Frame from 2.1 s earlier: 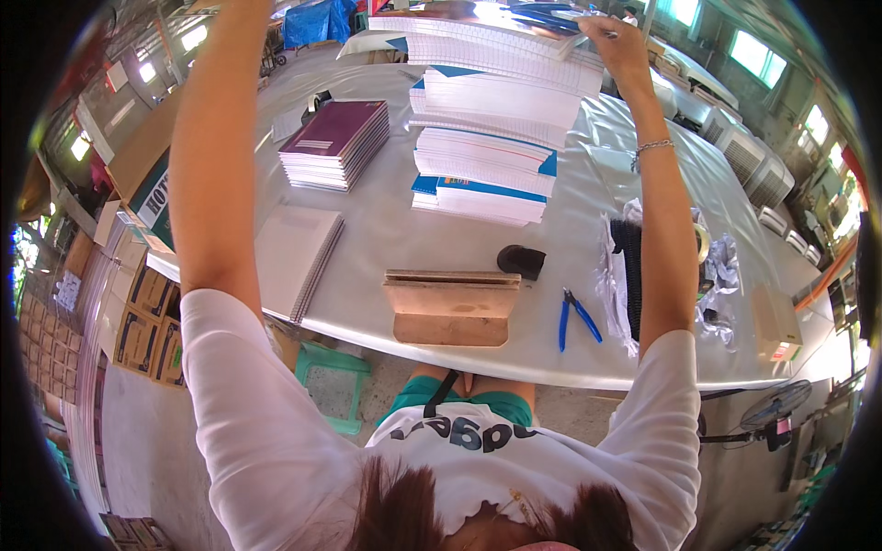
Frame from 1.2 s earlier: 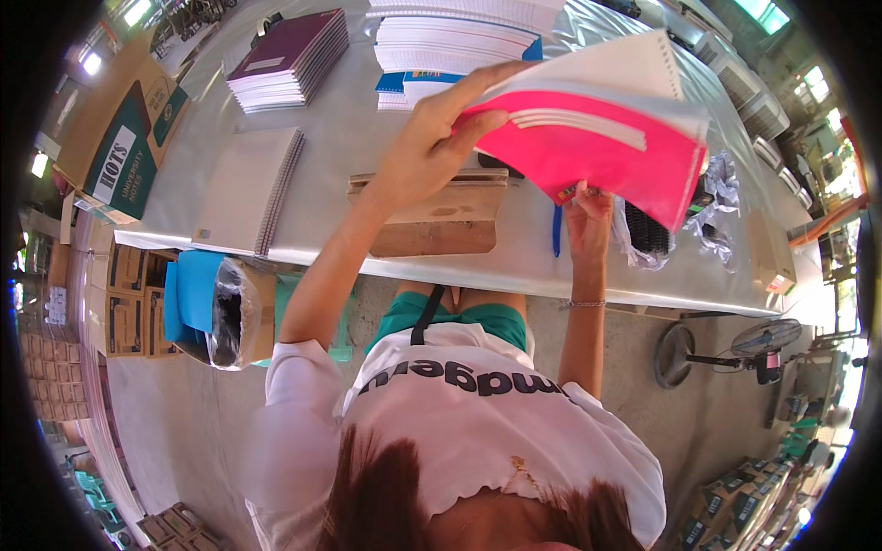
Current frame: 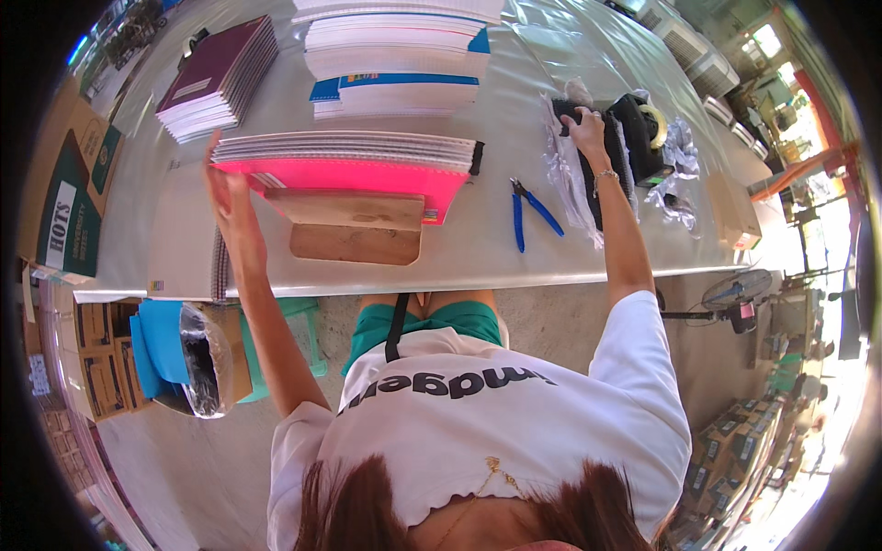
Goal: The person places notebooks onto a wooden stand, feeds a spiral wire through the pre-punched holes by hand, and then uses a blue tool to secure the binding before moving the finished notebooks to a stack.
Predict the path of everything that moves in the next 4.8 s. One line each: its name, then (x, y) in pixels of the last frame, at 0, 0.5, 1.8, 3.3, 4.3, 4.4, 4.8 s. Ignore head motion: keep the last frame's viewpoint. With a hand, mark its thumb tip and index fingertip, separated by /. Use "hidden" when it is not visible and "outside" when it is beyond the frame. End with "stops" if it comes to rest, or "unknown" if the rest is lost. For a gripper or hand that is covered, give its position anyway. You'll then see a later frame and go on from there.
pink notebook: (347, 172) (348, 167) (329, 163) (320, 182) (309, 175) (315, 174) (360, 172)
black spiral wire: hidden (601, 146) (531, 159) (499, 191) (511, 217) (495, 188) (494, 188)
black rubber pad: (477, 157) (477, 157) hidden (491, 158) (441, 170) (428, 123) (430, 138)
left hand: (247, 168)/(235, 137) (339, 166)/(293, 130) (466, 171)/(471, 136) (442, 183)/(404, 156) (427, 186)/(387, 119) (439, 190)/(393, 113) (418, 173)/(367, 102)
right hand: (565, 116)/(576, 109) (582, 98)/(579, 95) (504, 159)/(496, 164) (530, 183)/(464, 141) (462, 211)/(415, 156) (443, 154)/(415, 121) (445, 176)/(407, 129)

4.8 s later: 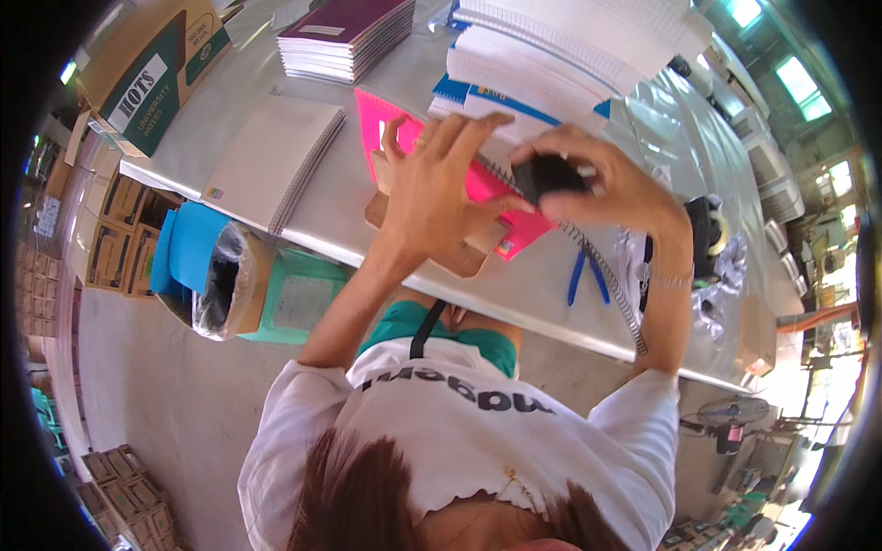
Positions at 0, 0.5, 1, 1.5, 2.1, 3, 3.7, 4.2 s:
pink notebook: (469, 179) (467, 166) (473, 171) (472, 171) (469, 168) (464, 163) (463, 166) (486, 189)
black spiral wire: (582, 241) (574, 215) (577, 197) (566, 195) (555, 174) (514, 156) (486, 143) (495, 159)
black rubber pad: (551, 178) (524, 139) (518, 134) (501, 137) (481, 107) (447, 85) (423, 104) hidden
left hand: (518, 202)/(502, 121) (480, 166)/(450, 119) (470, 151)/(438, 107) (459, 148)/(431, 105) (428, 131)/(367, 67) (397, 119)/(372, 76) (389, 120)/(372, 80) (408, 158)/(391, 145)
right hand: (547, 215)/(525, 160) (523, 163)/(515, 141) (525, 109)/(494, 119) (480, 130)/(472, 132) (476, 75)/(452, 107) (440, 48)/(431, 82) (390, 86)/(397, 116) (572, 230)/(586, 206)

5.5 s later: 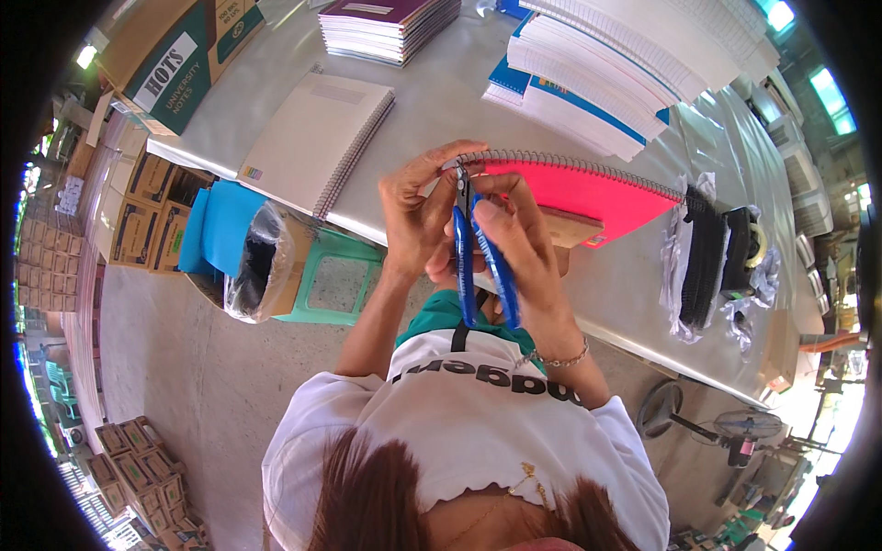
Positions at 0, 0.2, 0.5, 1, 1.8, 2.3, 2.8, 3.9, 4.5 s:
pink notebook: (568, 196) (558, 193) (544, 165) (310, 121) (312, 144) (322, 130) stops
black spiral wire: (572, 164) (567, 170) (567, 121) (355, 150) (351, 149) (349, 149) hidden hidden hidden
blue-handled pliers: (477, 245) (577, 268) (630, 263) (630, 263) (628, 262) (626, 263) (645, 261) stops
left hand: (455, 175)/(480, 149) (460, 164)/(482, 144) (422, 118)/(429, 92) (218, 150)/(215, 148) (240, 159)/(235, 161) (249, 114)/(229, 104) unknown
right hand: (471, 220)/(473, 184) (575, 255)/(604, 233) (635, 251)/(644, 241) (636, 251)/(639, 239) (636, 250)/(638, 239) (632, 250)/(634, 238) (667, 215)/(671, 201) (768, 19)/(765, 18) (793, 53)/(787, 44)

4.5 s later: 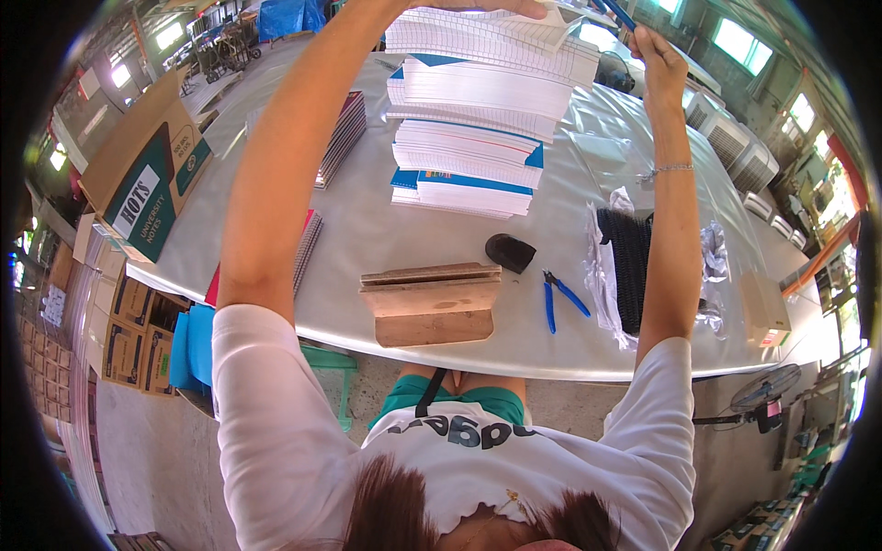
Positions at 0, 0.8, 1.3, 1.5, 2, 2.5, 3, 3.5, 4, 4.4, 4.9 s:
red-brown notebook: hidden hidden hidden hidden hidden hidden hidden (529, 20) (515, 7) outside (736, 96)
bundle of blue covers: (613, 15) (603, 21) (602, 27) (606, 30) (614, 38) (616, 40) (619, 45) (620, 47) (645, 41) (540, 8) (557, 16)
left hand: (542, 13)/(525, 7) (543, 40)/(552, 22) (536, 38)/(560, 15) (545, 21)/(569, 10) (529, 48)/(548, 7) (539, 19)/(541, 1) (540, 14)/(527, 10) (540, 3)/outside outside unknown
right hand: (635, 29)/(631, 24) (629, 41)/(624, 40) (627, 50)/(621, 48) (630, 55)/(624, 52) (639, 68)/(631, 64) (640, 72)/(632, 68) (642, 78)/(635, 71) (643, 81)/(635, 74) (667, 78)/(658, 71) (572, 16)/(579, 12) (696, 104)/(696, 85)

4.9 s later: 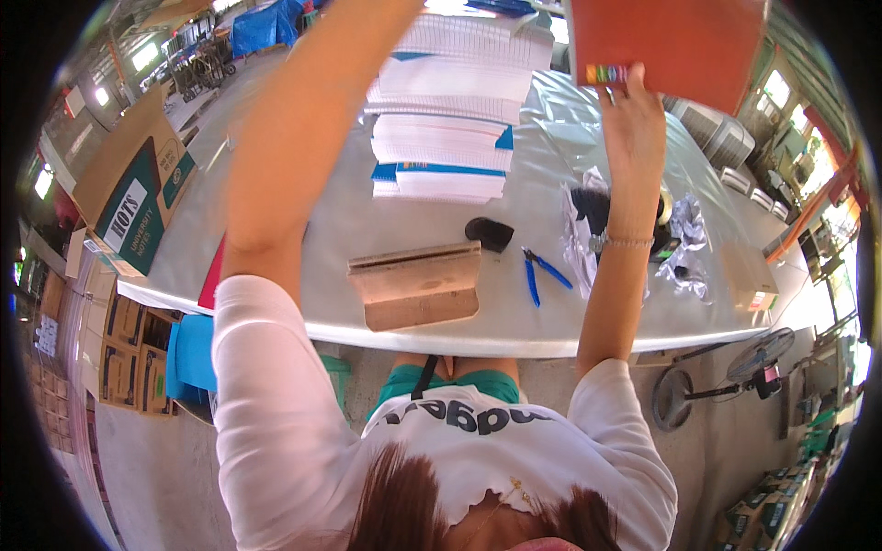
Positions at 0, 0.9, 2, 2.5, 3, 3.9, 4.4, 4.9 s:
red-brown notebook: (664, 48) (498, 210) (375, 236) stops
black spiral wire: hidden hidden hidden (604, 221) (543, 225) (548, 267) (533, 281) (543, 266)
right hand: (637, 68)/(637, 52) (536, 257)/(546, 237) (577, 209)/(588, 197) (573, 175)/(568, 169) (512, 228)/(505, 212) (505, 242)/(496, 241) (492, 273)/(465, 229) (508, 195)/(469, 207)

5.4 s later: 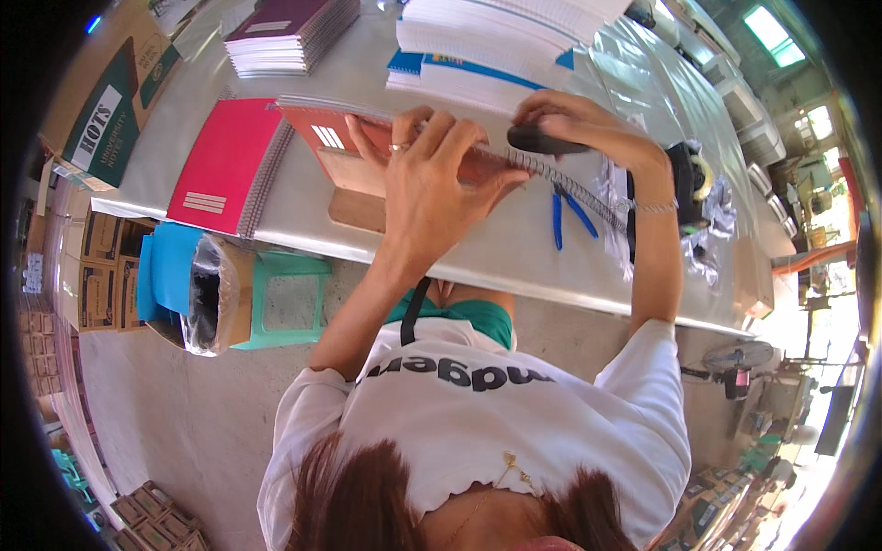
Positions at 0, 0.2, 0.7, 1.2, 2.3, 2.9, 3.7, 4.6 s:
red-brown notebook: (379, 145) (380, 143) (368, 142) (422, 150) (426, 146) (419, 149) (418, 146) (425, 148)
black spiral wire: (590, 201) (579, 197) (568, 187) (555, 173) (546, 151) (538, 159) (517, 145) (521, 150)
black rubber pad: (546, 139) (546, 140) (559, 141) (516, 121) (459, 104) (458, 106) hidden (433, 106)
left hand: (516, 179)/(483, 142) (523, 178)/(486, 135) (507, 178)/(471, 108) (480, 159)/(437, 91) (437, 134)/(395, 91) (396, 124)/(341, 80) (365, 118)/(321, 74) (370, 121)/(330, 91)
right hand: (556, 142)/(531, 133) (520, 159)/(519, 135) (567, 125)/(521, 129) (505, 108)/(505, 119) (448, 106)/(476, 121) (425, 71)/(445, 113) (394, 89)/(445, 108) (388, 86)/(412, 106)

